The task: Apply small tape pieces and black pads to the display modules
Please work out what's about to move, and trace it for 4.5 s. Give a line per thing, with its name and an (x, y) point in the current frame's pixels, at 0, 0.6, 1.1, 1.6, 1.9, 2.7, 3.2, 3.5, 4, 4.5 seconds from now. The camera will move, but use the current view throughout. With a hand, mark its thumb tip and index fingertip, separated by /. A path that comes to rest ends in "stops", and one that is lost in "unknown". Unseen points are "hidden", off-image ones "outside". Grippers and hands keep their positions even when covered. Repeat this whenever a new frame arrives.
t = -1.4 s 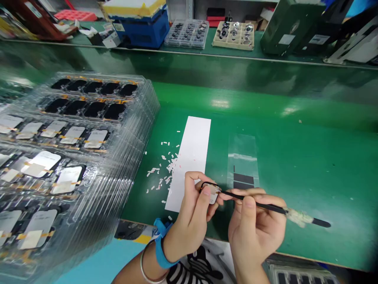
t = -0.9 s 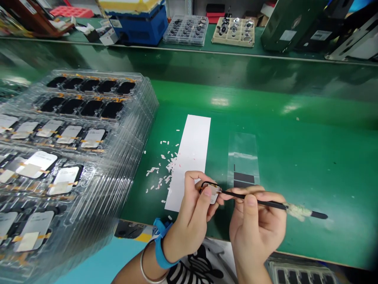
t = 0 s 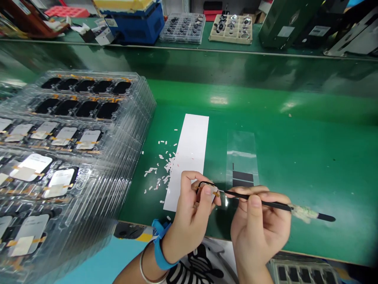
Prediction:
black tweezers with taped handle: (274, 205) (277, 207) (310, 185) (272, 153) (271, 153) (311, 157) (307, 219) (298, 206) (284, 211) (280, 209)
small display module: (207, 192) (203, 194) (226, 197) (235, 193) (234, 193) (226, 194) (211, 189) (211, 186) stops
left hand: (208, 185)/(207, 186) (215, 185)/(203, 186) (225, 195)/(227, 196) (237, 194)/(242, 196) (236, 193)/(242, 195) (237, 194)/(242, 190) (223, 192)/(231, 168) (219, 188)/(227, 164) (215, 187)/(220, 155) (215, 186)/(218, 154)
right hand: (252, 194)/(260, 198) (255, 196)/(263, 201) (278, 182)/(289, 179) (250, 156)/(256, 154) (250, 156)/(256, 154) (272, 157)/(286, 156) (246, 197)/(275, 205) (247, 192)/(272, 194) (235, 194)/(259, 198) (234, 193)/(258, 199)

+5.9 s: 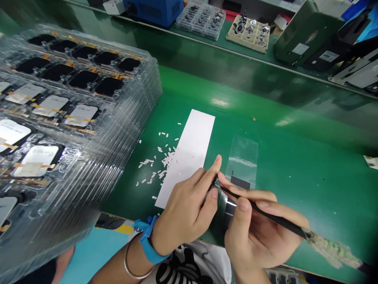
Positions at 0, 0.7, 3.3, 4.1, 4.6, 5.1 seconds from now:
black tweezers with taped handle: (286, 224) (284, 226) hidden (283, 242) (199, 201) (201, 200)
small display module: (213, 184) (214, 182) hidden hidden outside outside
small display module: (33, 65) (33, 65) hidden (163, 223) (176, 170) (175, 177)
left hand: (216, 188)/(222, 156) (214, 188)/(222, 157) (20, 50)/(15, 52) (151, 222)/(155, 219) (185, 170)/(184, 173) (185, 173)/(187, 176)

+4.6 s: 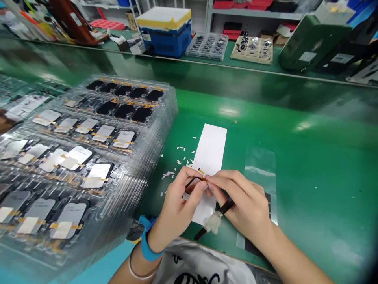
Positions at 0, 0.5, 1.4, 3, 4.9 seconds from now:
black tweezers with taped handle: (221, 211) (222, 211) (240, 174) (266, 136) hidden
small display module: (196, 181) (195, 188) (200, 187) (208, 191) hidden
left hand: (205, 182)/(204, 184) (204, 185)/(207, 187) (207, 187)/(204, 189) (210, 190)/(213, 191) unknown
right hand: (212, 183)/(207, 180) (214, 184)/(208, 180) (210, 183)/(210, 192) (250, 129)/(244, 143) unknown

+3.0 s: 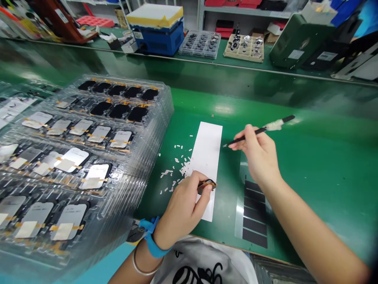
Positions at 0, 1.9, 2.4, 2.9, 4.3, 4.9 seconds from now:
black tweezers with taped handle: (259, 131) hidden hidden hidden (283, 183) (285, 183)
small display module: (206, 186) hidden hidden (170, 183) (244, 216) (243, 215)

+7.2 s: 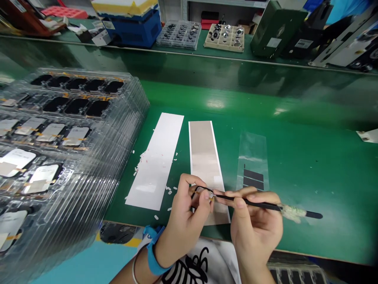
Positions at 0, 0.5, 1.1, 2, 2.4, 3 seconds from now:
black tweezers with taped handle: (267, 206) (303, 164) (285, 158) (350, 175) (302, 221) (288, 215)
small display module: (203, 196) (237, 206) (246, 208) (229, 198) (214, 189) (214, 185)
left hand: (205, 189)/(203, 190) (238, 209)/(242, 210) (248, 213)/(252, 209) (233, 199)/(241, 188) (216, 189)/(228, 165) (216, 189)/(222, 159)
right hand: (237, 196)/(248, 201) (274, 162)/(279, 163) (263, 157)/(268, 158) (301, 169)/(316, 168) (248, 199)/(268, 206) (241, 196)/(257, 198)

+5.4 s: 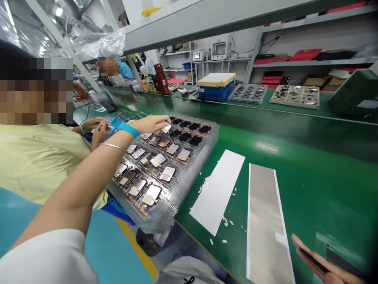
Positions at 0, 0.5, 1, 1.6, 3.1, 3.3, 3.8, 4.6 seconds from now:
black tweezers with taped handle: hidden hidden outside (270, 246) (284, 225) (279, 230) (308, 210) (335, 241)
small display module: hidden (178, 132) (198, 159) (240, 216) (240, 215) (239, 215) (242, 218) (281, 275)
left hand: (169, 124)/(170, 125) (180, 133)/(175, 130) unknown

